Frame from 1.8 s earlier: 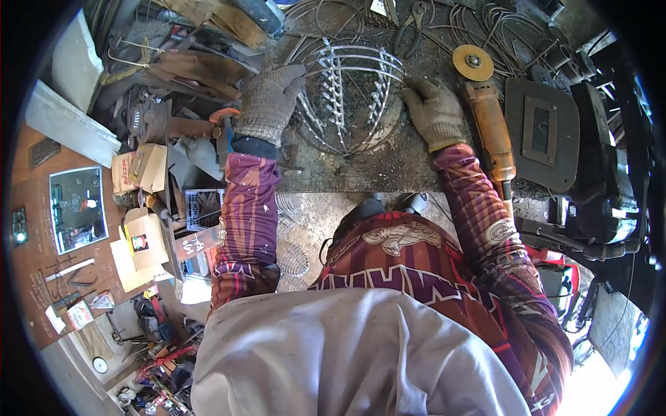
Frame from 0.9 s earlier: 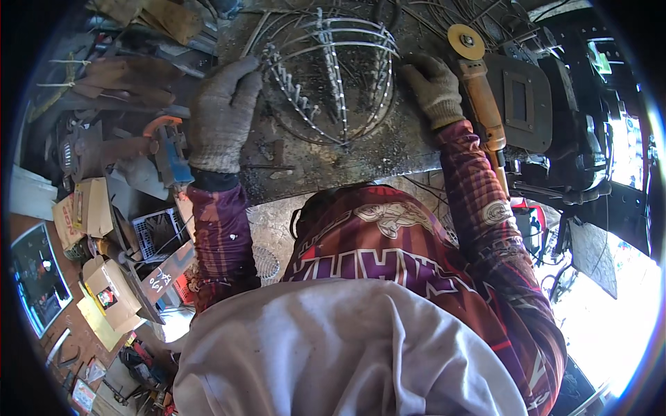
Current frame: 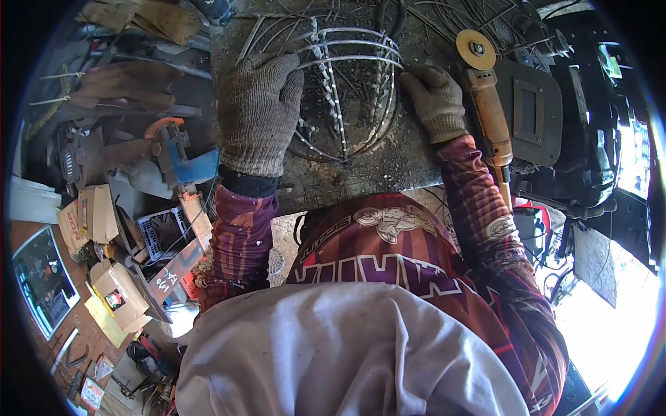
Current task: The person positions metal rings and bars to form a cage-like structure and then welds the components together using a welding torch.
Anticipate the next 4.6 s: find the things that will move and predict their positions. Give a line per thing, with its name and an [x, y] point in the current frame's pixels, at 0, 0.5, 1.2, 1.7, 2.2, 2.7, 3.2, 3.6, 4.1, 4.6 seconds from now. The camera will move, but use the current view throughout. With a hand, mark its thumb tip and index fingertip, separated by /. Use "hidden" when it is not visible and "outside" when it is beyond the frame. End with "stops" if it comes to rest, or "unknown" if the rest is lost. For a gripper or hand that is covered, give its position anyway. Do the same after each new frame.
right hand: [405, 76]/[407, 68] [405, 77]/[408, 69] [404, 77]/[408, 68] [404, 76]/[408, 68] [406, 77]/[409, 70] [406, 80]/[409, 74] [409, 80]/[409, 71] [418, 80]/[416, 70] [465, 89]/[465, 72] [492, 154]/[497, 140]

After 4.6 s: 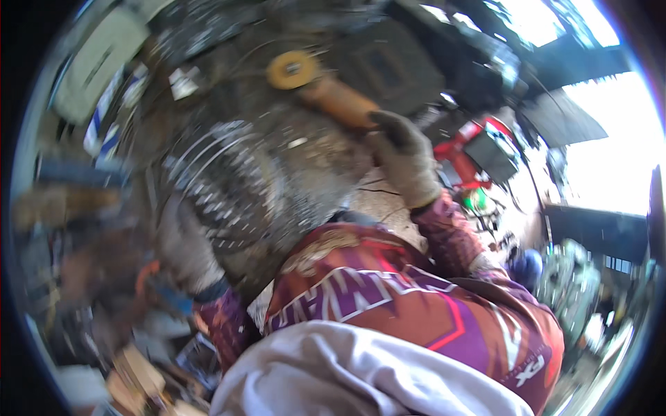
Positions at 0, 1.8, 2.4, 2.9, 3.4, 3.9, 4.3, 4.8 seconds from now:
black welding electrode holder with rod: hidden [547, 136] [470, 68] [379, 37] [353, 20] [338, 19] [334, 16] [334, 12]
left hand: [184, 204]/[178, 194] [184, 202]/[172, 193] [191, 192]/[183, 187] [188, 197]/[180, 190] stops
right hand: [371, 137]/[370, 120] [566, 136]/[561, 121] [474, 105]/[464, 95] [404, 86]/[403, 47] [385, 57]/[384, 26] [372, 57]/[369, 20] [368, 59]/[367, 17] [371, 55]/[365, 13]

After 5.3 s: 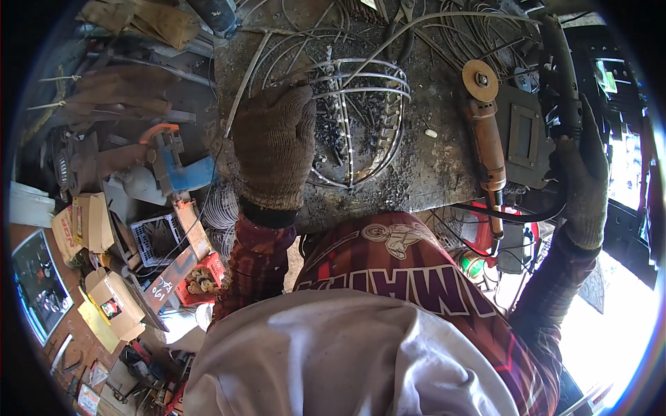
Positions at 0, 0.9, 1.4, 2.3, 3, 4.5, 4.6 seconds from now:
black welding electrode holder with rod: [561, 79] [558, 69] [556, 67] [580, 88] [563, 95] stops
right hand: [561, 139]/[573, 102] [564, 122]/[572, 88] [562, 120]/[570, 84] [568, 153]/[586, 118] [554, 150]/[569, 119] stops

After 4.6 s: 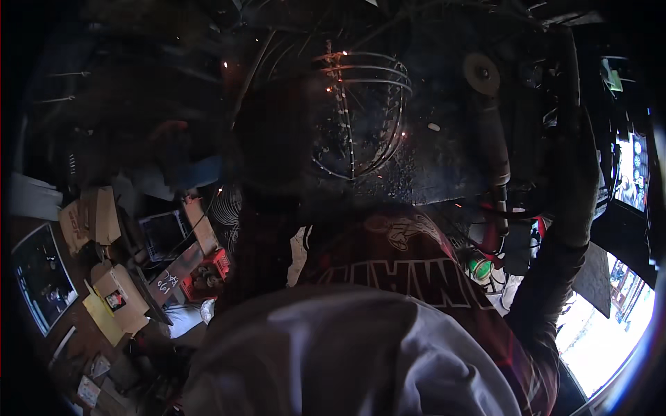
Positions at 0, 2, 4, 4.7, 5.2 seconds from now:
black welding electrode holder with rod: [564, 85] [560, 84] [551, 85] [545, 82] [544, 81]
left hand: [313, 92]/[309, 83] [307, 95]/[303, 84] [299, 106]/[291, 84] [300, 114]/[295, 97] [304, 111]/[299, 96]
right hand: [559, 139]/[571, 109] [559, 135]/[571, 104] [550, 134]/[555, 108] [543, 133]/[552, 104] [542, 134]/[557, 107]

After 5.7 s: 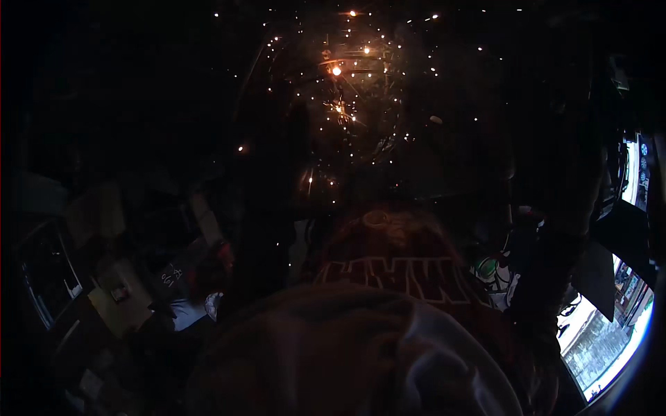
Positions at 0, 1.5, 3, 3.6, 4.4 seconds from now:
black welding electrode holder with rod: hidden [546, 73] [578, 294] [578, 226] [581, 205]
left hand: [296, 103]/[292, 87] [302, 110]/[296, 96] [253, 122]/[256, 121] [256, 113]/[236, 97] [268, 136]/[254, 117]
right hand: [560, 133]/[571, 109] [545, 127]/[559, 100] [585, 301]/[588, 290] [583, 232]/[579, 225] [565, 201]/[570, 195]

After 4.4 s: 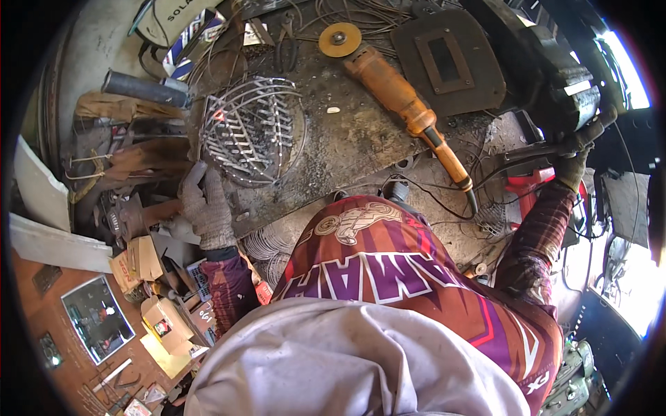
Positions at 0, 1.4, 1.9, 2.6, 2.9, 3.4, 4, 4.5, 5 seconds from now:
left hand: [210, 174]/[201, 164] [207, 157]/[198, 150] [222, 162]/[209, 147] [219, 165]/[207, 148] [195, 157]/[188, 146] [195, 142]/[191, 131] [228, 203]/[220, 192] [250, 208]/[245, 198] [254, 206]/[246, 193]
right hand: [567, 136]/[572, 128] [418, 154]/[427, 126] [316, 103]/[319, 76] [311, 106]/[311, 78] [349, 129]/[355, 100] [347, 138]/[350, 114] [286, 27]/[287, 11] [337, 33]/[341, 31] [341, 29]/[346, 26]

